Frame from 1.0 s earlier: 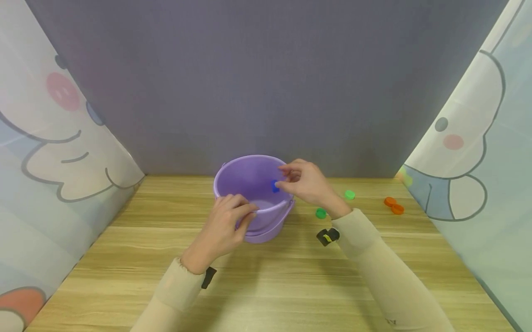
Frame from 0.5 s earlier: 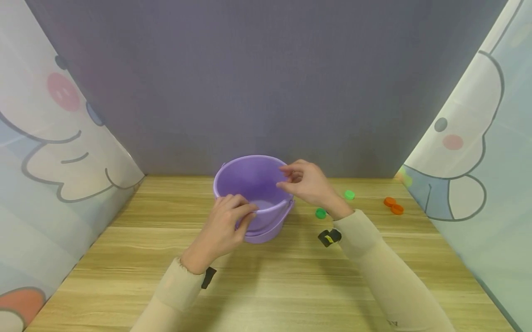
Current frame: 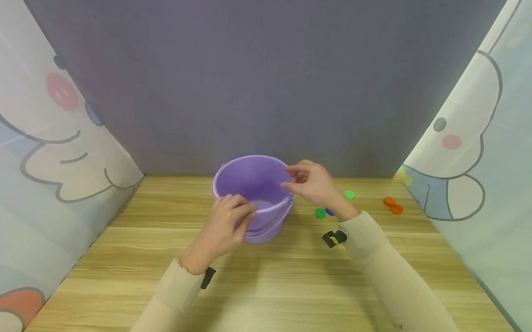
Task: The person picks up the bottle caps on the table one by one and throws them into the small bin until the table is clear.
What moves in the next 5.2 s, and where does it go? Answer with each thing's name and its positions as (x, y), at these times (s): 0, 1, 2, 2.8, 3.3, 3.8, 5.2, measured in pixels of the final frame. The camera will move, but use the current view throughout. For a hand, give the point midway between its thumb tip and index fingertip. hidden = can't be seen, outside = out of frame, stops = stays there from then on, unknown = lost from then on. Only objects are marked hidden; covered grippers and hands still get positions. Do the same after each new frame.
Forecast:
right hand: (283, 179) (298, 182) (312, 188) (323, 193) (332, 197) (339, 200) (353, 199)

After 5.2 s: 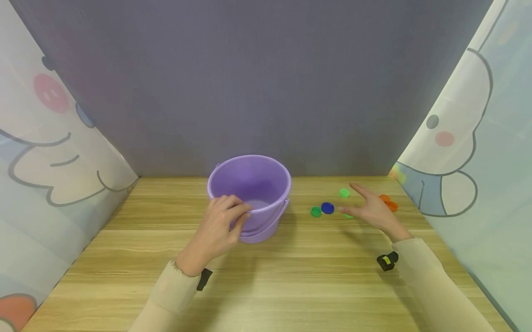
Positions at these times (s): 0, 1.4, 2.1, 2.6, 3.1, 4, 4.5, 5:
right hand: (348, 197) (352, 210) (350, 215) (347, 216) (347, 218) (351, 217) (347, 216) (344, 217)

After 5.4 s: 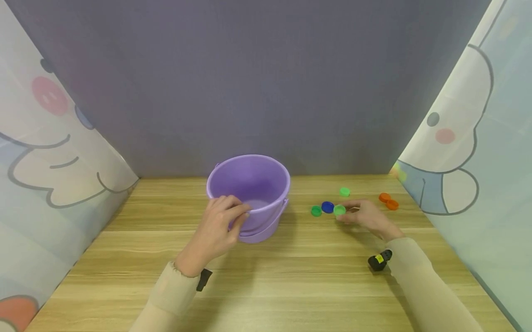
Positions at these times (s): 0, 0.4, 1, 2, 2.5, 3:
light green bottle cap: (339, 210) (336, 209) (332, 203) (324, 197) (320, 192) (315, 188)
right hand: (340, 215) (337, 213) (333, 208) (323, 200) (318, 196) (314, 192)

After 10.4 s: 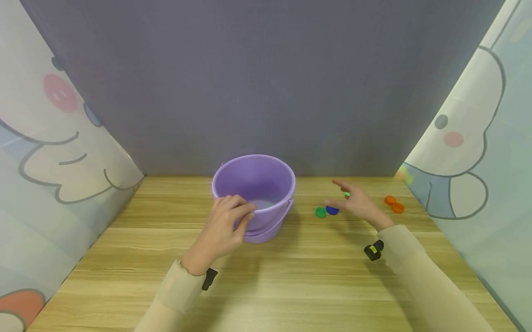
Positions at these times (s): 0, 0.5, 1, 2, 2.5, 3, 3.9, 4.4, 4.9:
right hand: (332, 192) (332, 195) (334, 200) (333, 209) (333, 212) (332, 213) (334, 211) (333, 209) (330, 208)

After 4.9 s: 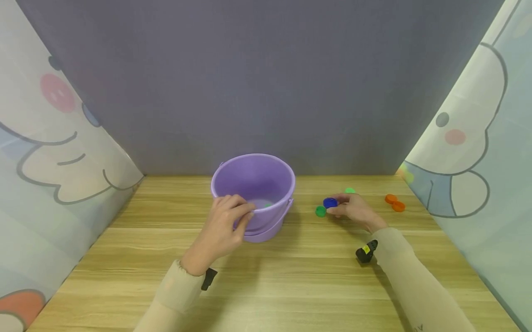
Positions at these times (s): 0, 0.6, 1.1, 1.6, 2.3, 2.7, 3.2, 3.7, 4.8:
blue bottle cap: (330, 203) (324, 200) (321, 197) (318, 193) (312, 186) (309, 182) (305, 178) (299, 175) (286, 172)
right hand: (330, 207) (324, 204) (321, 201) (318, 197) (311, 191) (307, 186) (303, 181) (296, 178) (281, 176)

